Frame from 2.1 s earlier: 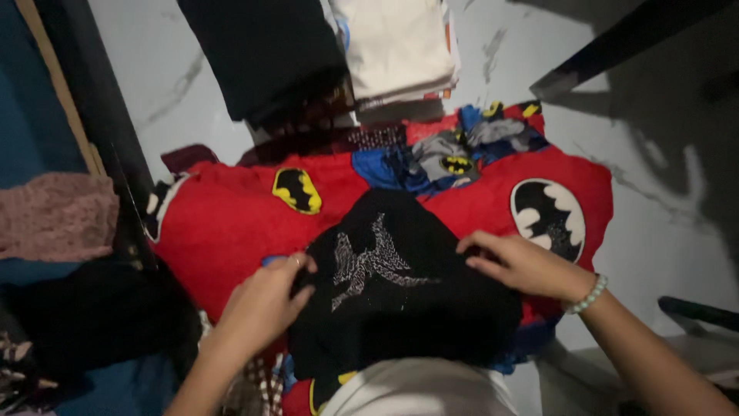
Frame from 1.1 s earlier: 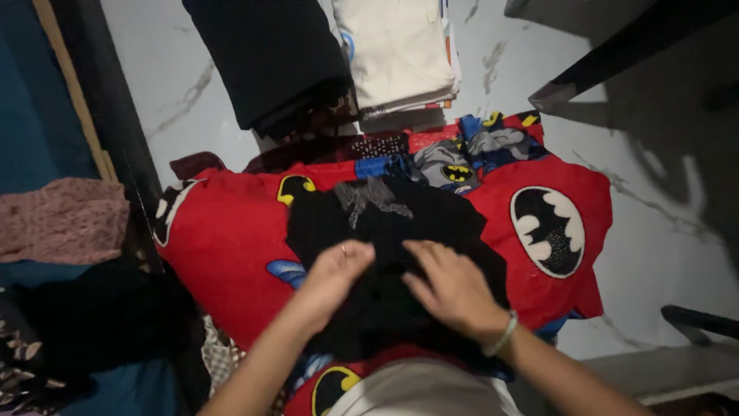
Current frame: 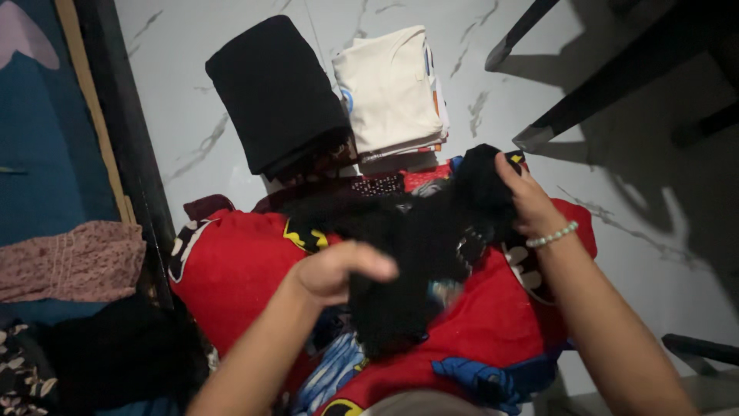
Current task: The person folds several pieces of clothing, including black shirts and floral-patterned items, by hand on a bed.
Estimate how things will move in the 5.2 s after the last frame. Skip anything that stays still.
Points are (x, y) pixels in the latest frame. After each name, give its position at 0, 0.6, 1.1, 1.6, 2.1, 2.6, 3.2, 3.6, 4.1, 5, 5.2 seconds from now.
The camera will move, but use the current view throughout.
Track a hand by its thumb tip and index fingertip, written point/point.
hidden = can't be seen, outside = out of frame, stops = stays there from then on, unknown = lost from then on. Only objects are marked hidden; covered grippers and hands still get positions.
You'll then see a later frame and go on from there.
black shirt with sequin butterfly: (416, 254) (391, 204) (408, 198) (419, 173) (414, 176) (407, 213) (463, 174) (389, 123) (434, 136) (392, 304) (395, 310)
left hand: (399, 242)/(423, 271) (338, 324)/(322, 311) (355, 234)/(371, 213) (425, 228)/(422, 205) (275, 137)/(291, 101) (319, 137)/(322, 125) (442, 199)/(457, 198) (273, 59)/(308, 109) (112, 11)/outside (357, 260)/(322, 228) (352, 247)/(342, 218)
right hand: (497, 155)/(475, 160) (466, 200)/(477, 201) (462, 202)/(477, 186) (467, 186)/(467, 171) (548, 165)/(548, 158) (532, 175)/(560, 207) (556, 185)/(464, 151) (471, 188)/(493, 171) (652, 179)/(665, 168) (439, 241)/(456, 211) (431, 243)/(428, 219)

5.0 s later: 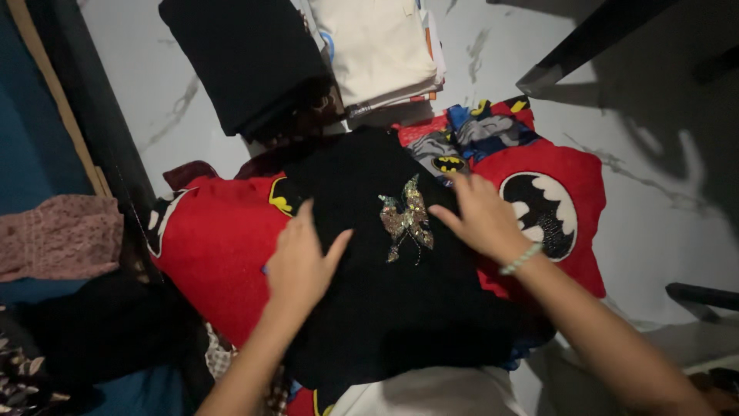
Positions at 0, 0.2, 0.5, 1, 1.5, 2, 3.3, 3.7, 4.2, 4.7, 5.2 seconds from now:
black shirt with sequin butterfly: (387, 277) (391, 283) (384, 282) (389, 283) (389, 280) (392, 251) (399, 257) (409, 278) (468, 192) (483, 162) (495, 186)
left hand: (347, 234)/(308, 202) (344, 220)/(331, 191) (335, 230)/(333, 206) (324, 214)/(309, 213) (314, 186)/(313, 178) (263, 128)/(269, 124) (302, 148)/(309, 118) (417, 175)/(410, 110) (306, 220)/(306, 197) (242, 219)/(260, 170) (225, 253)/(243, 240)
right hand: (434, 210)/(451, 176) (426, 212)/(422, 187) (449, 225)/(439, 197) (429, 195)/(428, 187) (419, 190)/(419, 179) (518, 160)/(521, 139) (531, 166)/(532, 124) (450, 124)/(449, 112) (573, 132)/(573, 129) (619, 105)/(622, 93) outside

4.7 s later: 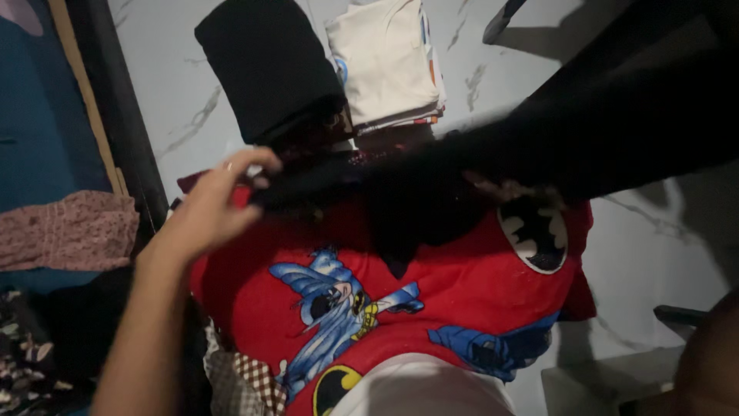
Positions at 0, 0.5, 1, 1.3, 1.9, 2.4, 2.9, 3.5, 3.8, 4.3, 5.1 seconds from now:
black shirt with sequin butterfly: (485, 168) (496, 191) (471, 249) (435, 233) (428, 242) (424, 241) (427, 238) (424, 231) (424, 185) (412, 158) (408, 236)
left hand: (255, 214)/(275, 169) (237, 247)/(254, 235) (169, 260)/(153, 228) (221, 184)/(222, 140) (286, 243)/(298, 211) (258, 212)/(270, 205) (278, 196)/(272, 202) (251, 207)/(246, 208) (201, 141)/(202, 149) (152, 172)/(153, 169) (241, 330)/(251, 321)
right hand: (612, 120)/(614, 109) (725, 95)/(735, 79) (724, 122)/(738, 101) (653, 120)/(670, 99) (564, 181)/(573, 146) (557, 196)/(562, 162) (555, 192)/(544, 185) (601, 167)/(596, 158) (664, 116)/(661, 106) (673, 169)/(668, 166) (572, 266)/(579, 245)

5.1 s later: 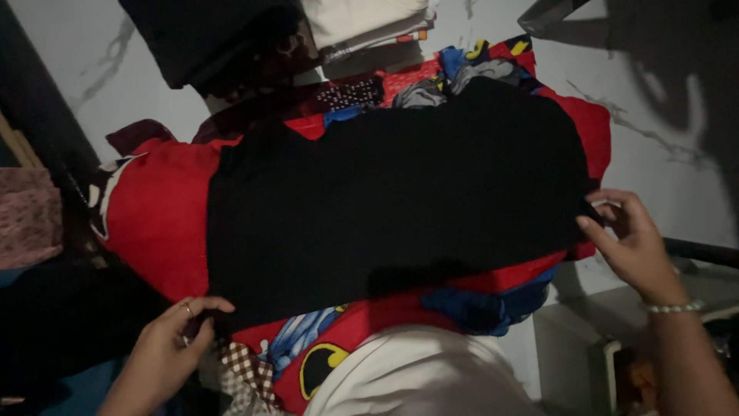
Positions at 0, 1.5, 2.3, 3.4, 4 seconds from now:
left hand: (219, 322)/(230, 309) (223, 297)/(239, 243) (246, 154)/(222, 153) (262, 121)/(250, 114) (201, 204)/(213, 188)
right hand: (583, 225)/(592, 200) (520, 180)/(513, 145) (478, 102)/(474, 80) (480, 114)/(477, 93) (577, 119)/(582, 108)

